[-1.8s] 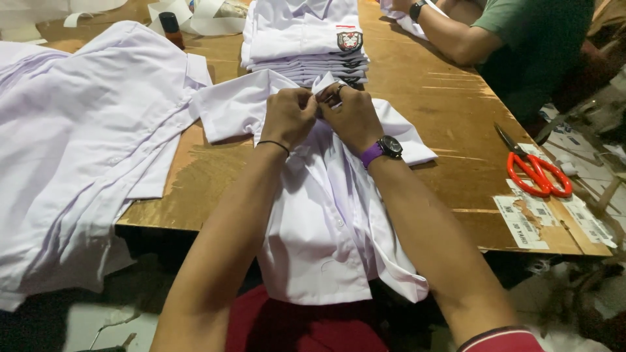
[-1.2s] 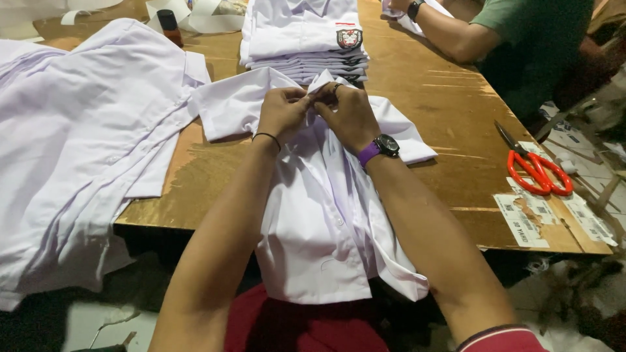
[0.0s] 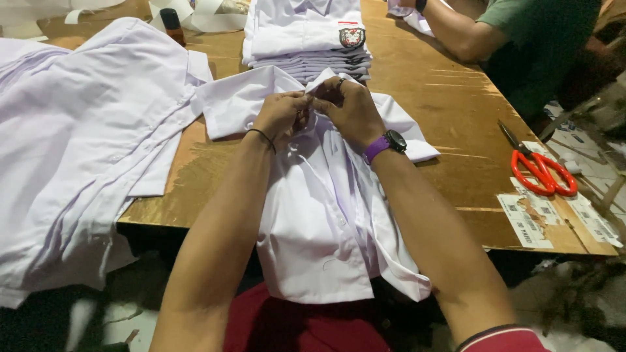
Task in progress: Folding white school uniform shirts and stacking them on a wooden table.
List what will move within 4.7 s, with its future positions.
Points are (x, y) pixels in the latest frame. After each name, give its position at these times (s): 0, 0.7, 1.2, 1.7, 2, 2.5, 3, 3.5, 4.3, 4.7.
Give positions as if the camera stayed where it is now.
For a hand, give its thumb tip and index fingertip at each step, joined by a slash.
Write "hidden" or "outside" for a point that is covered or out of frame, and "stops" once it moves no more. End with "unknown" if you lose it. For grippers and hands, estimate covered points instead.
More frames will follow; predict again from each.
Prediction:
left hand: (309, 98)/(312, 97) (315, 100)/(319, 102) (317, 105)/(318, 108) (310, 103)/(314, 106) (313, 100)/(317, 101) (319, 98)/(324, 99) (320, 100)/(323, 100) (318, 100)/(324, 97) (320, 99)/(325, 97) (320, 100)/(320, 103)
right hand: (307, 101)/(312, 93) (311, 102)/(318, 94) (311, 106)/(318, 95) (304, 102)/(313, 96) (307, 103)/(314, 95) (317, 101)/(318, 90) (322, 104)/(321, 90) (321, 101)/(324, 88) (323, 101)/(328, 89) (321, 106)/(323, 95)

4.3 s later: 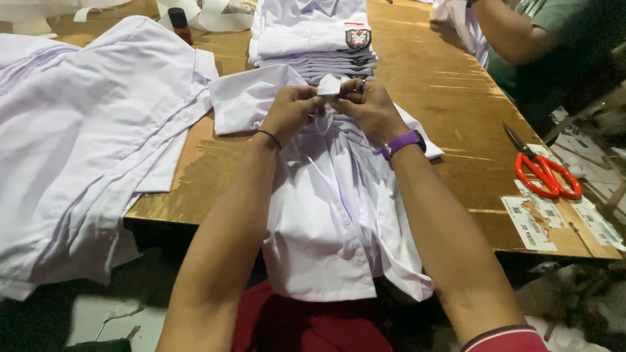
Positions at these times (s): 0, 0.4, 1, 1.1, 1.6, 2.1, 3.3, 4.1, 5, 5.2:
left hand: (325, 100)/(330, 97) (325, 100)/(325, 103) (322, 100)/(331, 102) (322, 101)/(330, 102) (302, 101)/(314, 79) (301, 104)/(319, 95) (324, 92)/(317, 87) (334, 88)/(318, 96) (306, 85)/(305, 99) (314, 83)/(312, 89)
right hand: (328, 102)/(333, 90) (326, 107)/(328, 96) (323, 102)/(329, 93) (325, 103)/(330, 93) (339, 117)/(340, 110) (360, 81)/(345, 82) (348, 82)/(346, 84) (344, 84)/(342, 71) (346, 106)/(332, 95) (340, 110)/(328, 99)

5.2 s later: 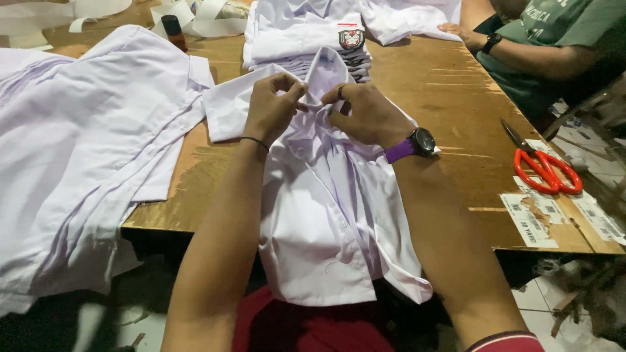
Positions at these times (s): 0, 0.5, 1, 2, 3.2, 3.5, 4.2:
left hand: (307, 88)/(306, 94) (303, 97)/(290, 72) (325, 112)/(314, 77) (326, 102)/(316, 70) (326, 119)/(313, 76) (326, 113)/(317, 75) (319, 105)/(324, 90)
right hand: (334, 114)/(323, 104) (328, 108)/(321, 107) (335, 108)/(331, 117) (329, 105)/(331, 115) (325, 110)/(332, 113) (324, 107)/(332, 115) (332, 97)/(329, 94)

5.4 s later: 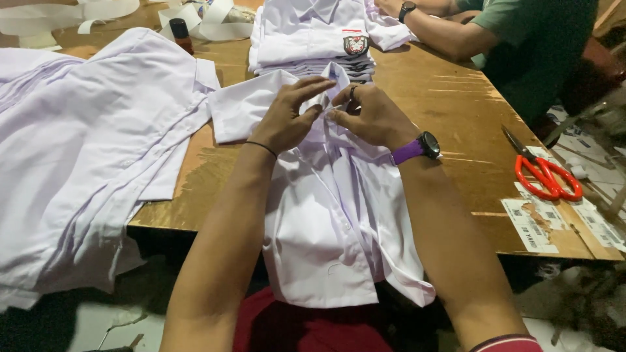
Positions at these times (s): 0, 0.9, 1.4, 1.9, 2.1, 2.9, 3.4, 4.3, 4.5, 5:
left hand: (317, 108)/(335, 87) (325, 130)/(328, 119) (329, 128)/(325, 120) (320, 93)/(305, 108) (310, 114)/(304, 98) (294, 100)/(299, 91) (293, 108)/(301, 98) (301, 108)/(295, 85) (308, 96)/(296, 76) (336, 127)/(329, 121)
right hand: (334, 114)/(334, 104) (338, 120)/(334, 112) (339, 117)/(337, 118) (336, 113)/(343, 117) (333, 107)/(336, 111) (366, 96)/(357, 87) (362, 103)/(360, 99) (369, 99)/(364, 94) (374, 96)/(368, 90) (375, 93)/(368, 87)

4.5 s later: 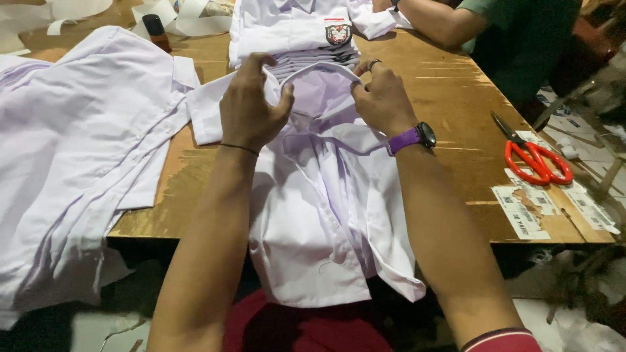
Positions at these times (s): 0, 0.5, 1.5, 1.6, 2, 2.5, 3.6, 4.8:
left hand: (291, 92)/(276, 71) (322, 123)/(315, 117) (318, 132)/(311, 121) (317, 131)/(310, 122) (313, 138)/(308, 120) (291, 120)/(309, 109) (287, 86)/(290, 84) (300, 82)/(299, 90)
right hand: (359, 88)/(354, 83) (360, 86)/(353, 79) (357, 85)/(353, 79) (357, 86)/(352, 79) (357, 85)/(353, 78) (363, 83)/(356, 73) (330, 78)/(340, 86) (309, 84)/(318, 85)

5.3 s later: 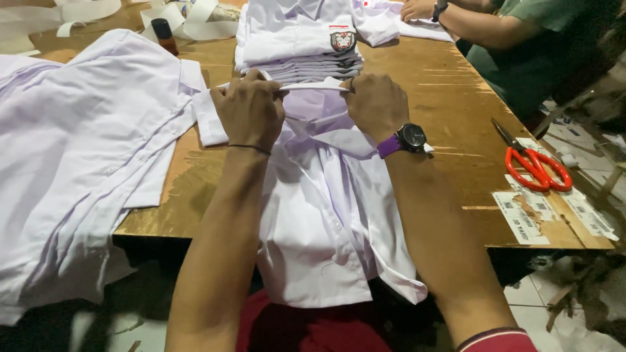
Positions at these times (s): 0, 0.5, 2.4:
white school uniform shirt: (327, 191) (329, 188) (317, 169)
left hand: (280, 96)/(282, 93) (254, 73)/(272, 82) outside/(117, 16)
right hand: (353, 88)/(353, 96) (376, 78)/(382, 95) (509, 5)/(518, 29)

